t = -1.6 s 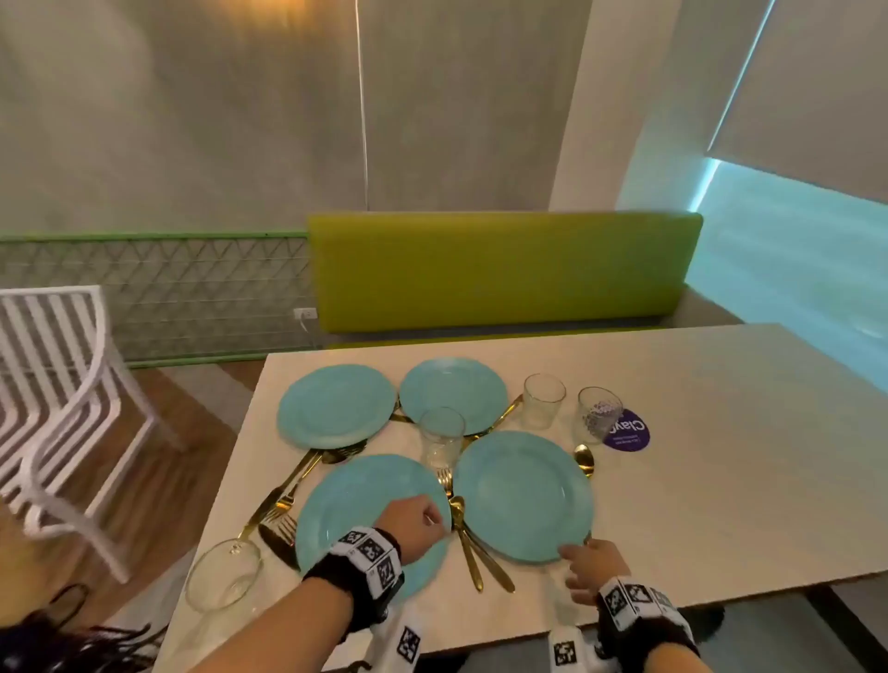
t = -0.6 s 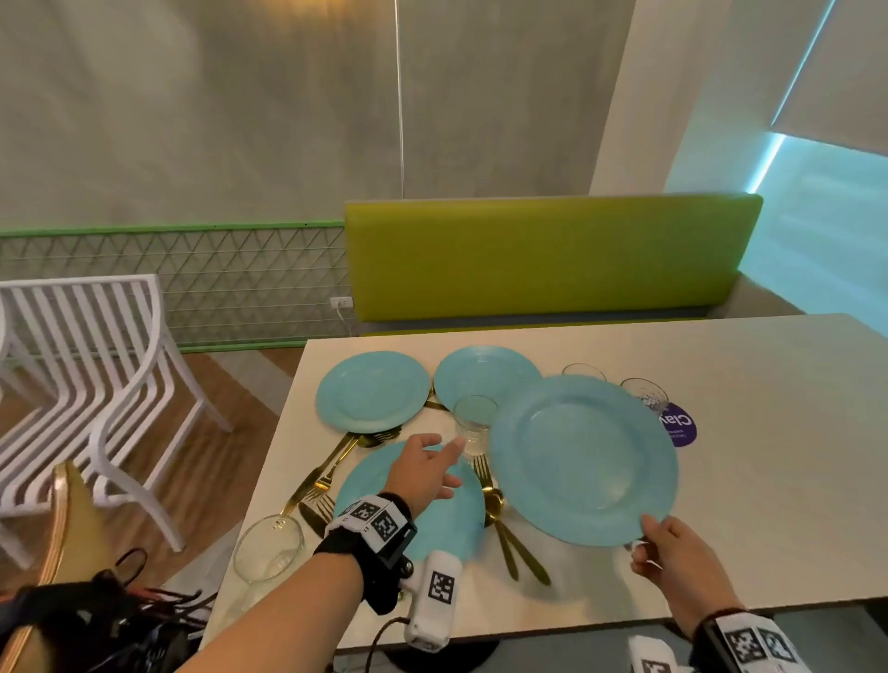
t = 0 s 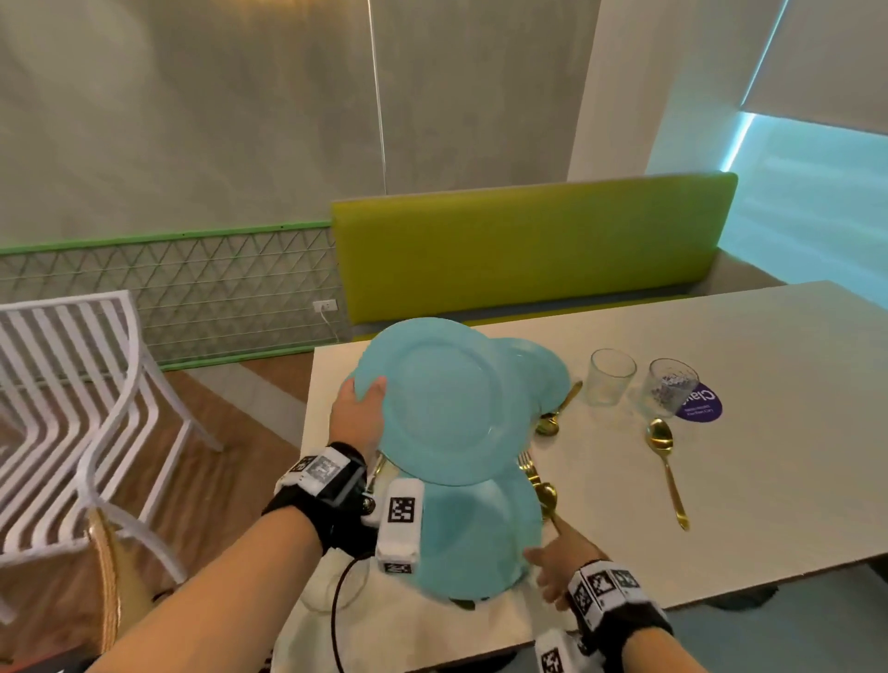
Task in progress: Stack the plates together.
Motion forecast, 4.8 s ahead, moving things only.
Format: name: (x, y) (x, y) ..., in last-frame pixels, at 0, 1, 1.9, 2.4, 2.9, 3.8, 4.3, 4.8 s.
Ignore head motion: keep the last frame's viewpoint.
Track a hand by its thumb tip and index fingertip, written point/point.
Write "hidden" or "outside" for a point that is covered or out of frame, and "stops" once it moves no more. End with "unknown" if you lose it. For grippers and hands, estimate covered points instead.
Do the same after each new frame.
turquoise plate: (441, 401) (451, 332) (416, 302) (412, 307) (423, 302) (432, 296) (439, 301) (439, 308)
turquoise plate: (465, 527) (501, 335) hidden hidden hidden hidden hidden hidden
turquoise plate: (524, 376) (524, 376) (524, 376) (515, 362) (510, 341) hidden hidden hidden
turquoise plate: (402, 397) (402, 397) (402, 397) (402, 397) (402, 397) (402, 397) (402, 397) (398, 379)
left hand: (379, 378)/(378, 375) (377, 299)/(379, 299) (371, 294)/(353, 291) (367, 300)/(358, 300) (376, 296)/(377, 295) (360, 288)/(374, 293) (355, 373)/(342, 397) (358, 380)/(359, 393)
right hand: (522, 552)/(528, 558) (575, 357)/(574, 364) (541, 348)/(554, 356) (538, 364)/(543, 354) (541, 311)/(545, 328) (476, 276)/(474, 276) (480, 283)/(478, 276) (479, 289)/(479, 283)

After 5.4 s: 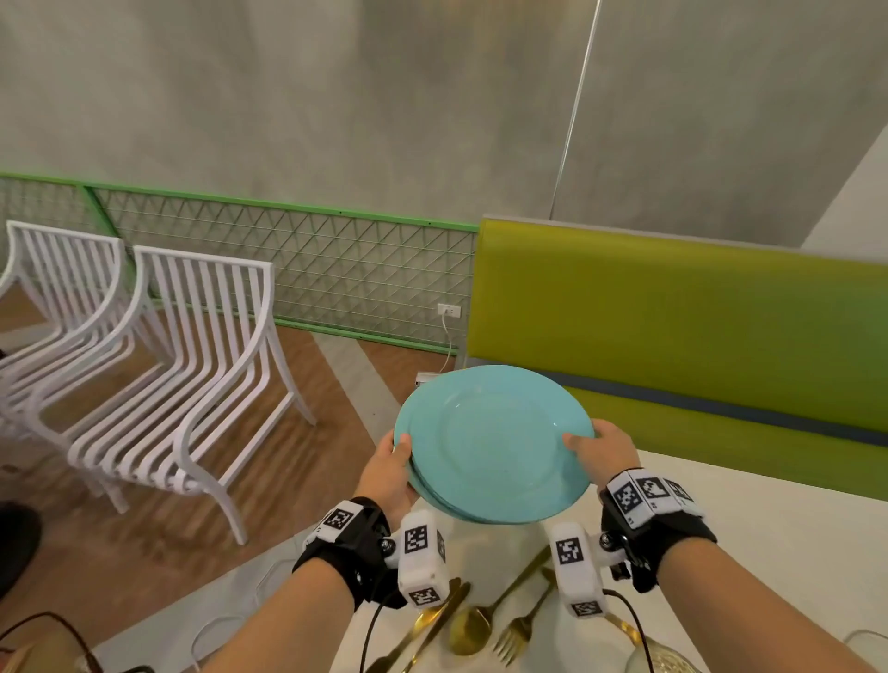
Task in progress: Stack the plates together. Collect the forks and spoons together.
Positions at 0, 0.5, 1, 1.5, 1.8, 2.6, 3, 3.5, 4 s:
turquoise plate: (497, 441) (462, 463) (455, 496) stops
gold fork: hidden hidden hidden (413, 663) (413, 663) (402, 633) (446, 483) (411, 484) (387, 497)
left hand: (407, 436)/(414, 424) (391, 434)/(413, 448) (392, 492)/(393, 483) (399, 501)/(394, 494) (400, 493)/(392, 482) (349, 501)/(358, 498) (435, 528)/(439, 508) (407, 498)/(426, 512) (385, 508)/(402, 518)
right hand: (565, 436)/(572, 428) (518, 474)/(526, 467) (516, 507)/(522, 507) (510, 500)/(523, 476) (464, 587)/(447, 566) (410, 631)/(404, 621) (425, 493)/(436, 503) (504, 574)/(498, 563) (497, 584)/(493, 583)

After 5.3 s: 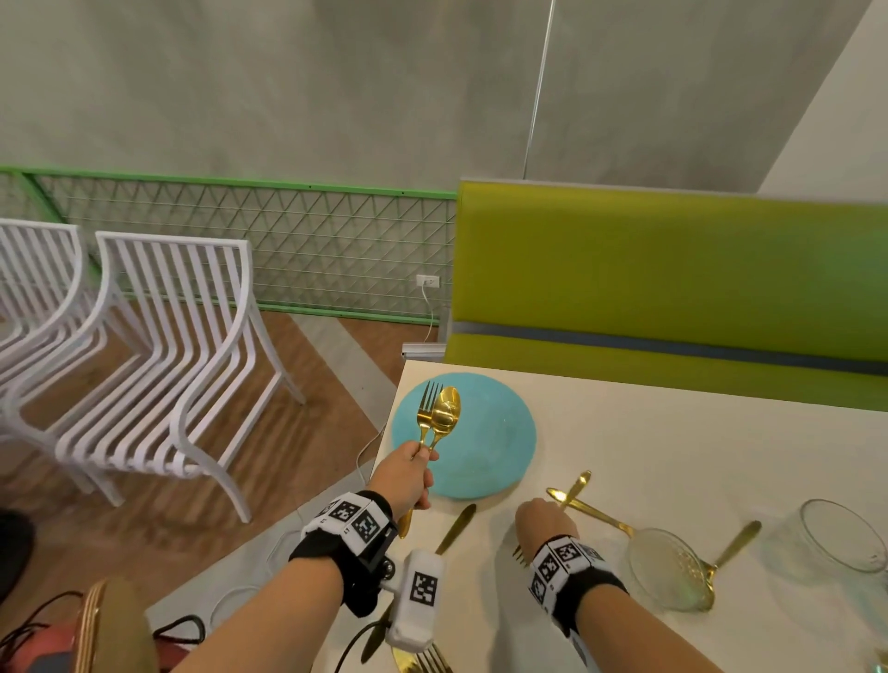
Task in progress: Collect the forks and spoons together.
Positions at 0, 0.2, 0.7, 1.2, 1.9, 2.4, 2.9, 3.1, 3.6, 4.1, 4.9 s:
gold fork: (419, 447) (418, 448) (441, 427) hidden hidden hidden hidden hidden hidden hidden hidden
gold spoon: (431, 444) (428, 445) (460, 422) hidden hidden hidden hidden hidden hidden hidden hidden
gold fork: (554, 516) (542, 533) (529, 436) hidden hidden hidden hidden hidden hidden hidden hidden
gold spoon: (720, 562) (720, 562) (720, 562) (721, 560) (722, 557) (716, 423) (648, 433) (645, 465) (612, 542) (574, 558) hidden
gold spoon: hidden hidden hidden hidden hidden hidden outside outside outside outside (616, 513)
left hand: (423, 445)/(439, 456) (420, 446)/(436, 456) (454, 422)/(469, 434) (563, 413)/(582, 428) (587, 416)/(603, 430) (598, 415)/(605, 425) (632, 424)/(651, 443) (634, 449)/(644, 470) (604, 522)/(608, 552) (573, 539)/(573, 568) (648, 570)/(652, 595)
right hand: (537, 517)/(531, 515) (530, 523)/(524, 518) (515, 430)/(526, 429) (635, 434)/(635, 430) (701, 541)/(700, 537) (704, 432)/(709, 431) (636, 430)/(649, 439) (654, 496)/(655, 499) outside outside (679, 621)/(704, 660)

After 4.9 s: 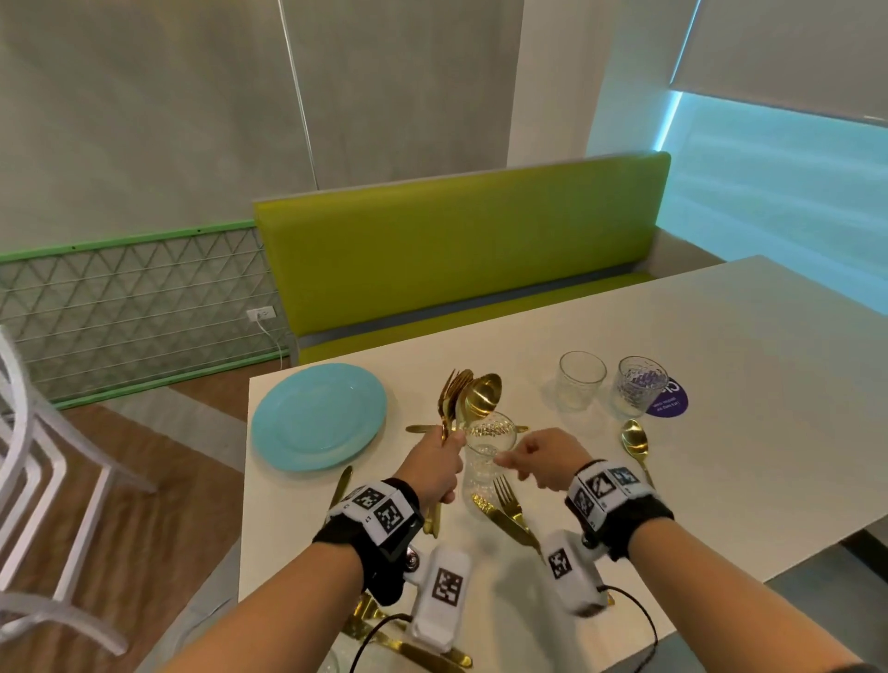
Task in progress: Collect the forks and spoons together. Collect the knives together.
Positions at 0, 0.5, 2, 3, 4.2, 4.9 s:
gold spoon: (466, 427) (469, 445) hidden hidden hidden hidden
gold fork: (526, 529) (530, 535) (516, 406) hidden hidden hidden
gold spoon: (644, 463) (644, 463) (639, 474) (483, 357) hidden hidden
left hand: (459, 426)/(467, 441) (472, 451)/(477, 462) (522, 404)/(524, 416) (496, 345)/(504, 358) (415, 389)/(413, 395) (429, 377)/(417, 365)
right hand: (492, 452)/(514, 469) (535, 539)/(544, 539) (648, 481)/(653, 487) (504, 358)/(513, 365) (514, 379)/(516, 384) (529, 414)/(533, 420)

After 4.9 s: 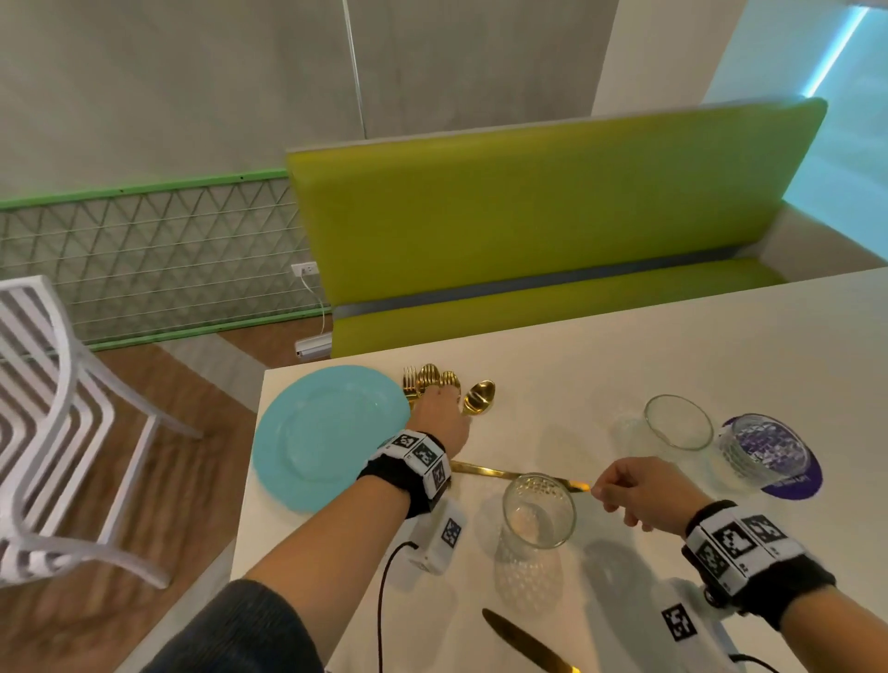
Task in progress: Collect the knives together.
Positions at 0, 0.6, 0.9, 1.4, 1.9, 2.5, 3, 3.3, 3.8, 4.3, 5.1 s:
gold fork: hidden outside outside outside (465, 671) (436, 434) (440, 417) (444, 411) (447, 427) stops
gold knife: hidden outside outside outside outside (419, 452) (328, 408) (314, 413) (289, 426) (246, 484) (271, 491)
gold knife: (314, 612) (314, 612) (314, 612) (314, 612) (314, 612) (314, 612) (314, 612) (314, 612) (314, 612) (354, 582) (401, 547)
left hand: (466, 409)/(453, 388) (397, 454)/(399, 439) (373, 490)/(370, 465) (376, 491)/(373, 466) (371, 470)/(368, 451) (424, 474)/(428, 480) (335, 442)/(331, 426) (324, 447)/(319, 432) (303, 457)/(297, 448) (250, 517)/(255, 514) (275, 510)/(287, 527)
right hand: (594, 487)/(599, 498) outside outside outside outside/(478, 671) (421, 453)/(424, 458) (427, 425)/(430, 407) (421, 433)/(426, 413) (341, 527)/(332, 525) (349, 601)/(358, 595) (379, 599)/(384, 604)

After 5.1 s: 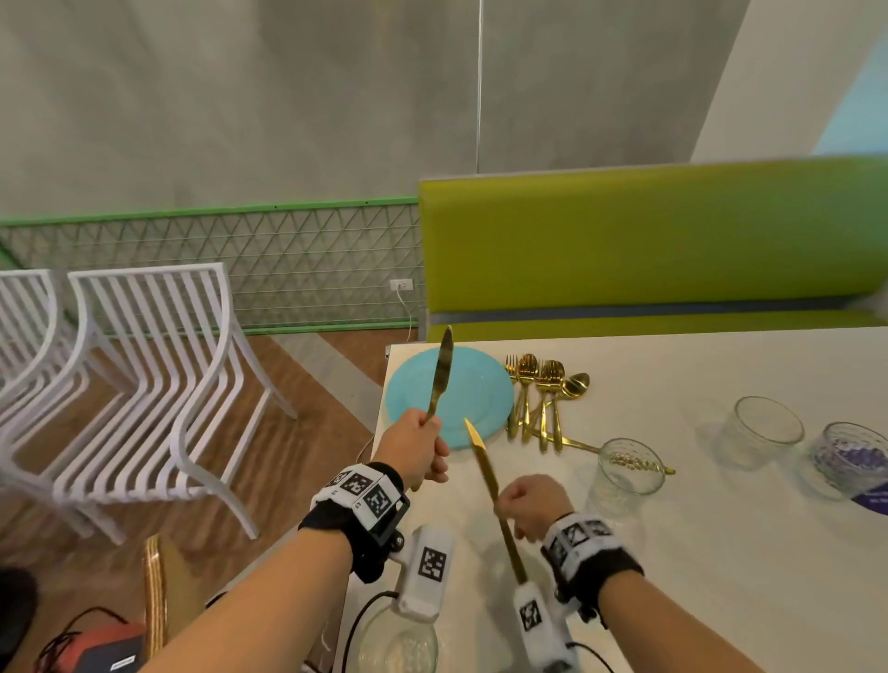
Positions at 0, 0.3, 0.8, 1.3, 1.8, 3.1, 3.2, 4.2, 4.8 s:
gold knife: (434, 400) (492, 404) (506, 424) (517, 430) (525, 417) (525, 349) stops
gold knife: (497, 500) (513, 426) hidden hidden hidden hidden hidden hidden hidden
gold knife: (658, 605) (658, 605) (658, 605) (673, 628) (656, 617) hidden hidden hidden hidden
gold knife: (601, 451) (601, 451) (601, 451) (601, 451) (601, 451) (601, 451) (601, 451) (606, 433) (614, 408)
left hand: (436, 413)/(443, 427) (492, 417)/(498, 426) (502, 435)/(506, 443) (514, 451)/(513, 440) (523, 435)/(525, 436) (529, 357)/(534, 361) stops
right hand: (494, 510)/(500, 511) (517, 427)/(524, 429) (579, 517)/(590, 517) (680, 614)/(681, 599) (638, 617)/(651, 606) (600, 443)/(602, 434) (602, 444)/(604, 440) (601, 441)/(596, 433) (599, 420)/(591, 415)

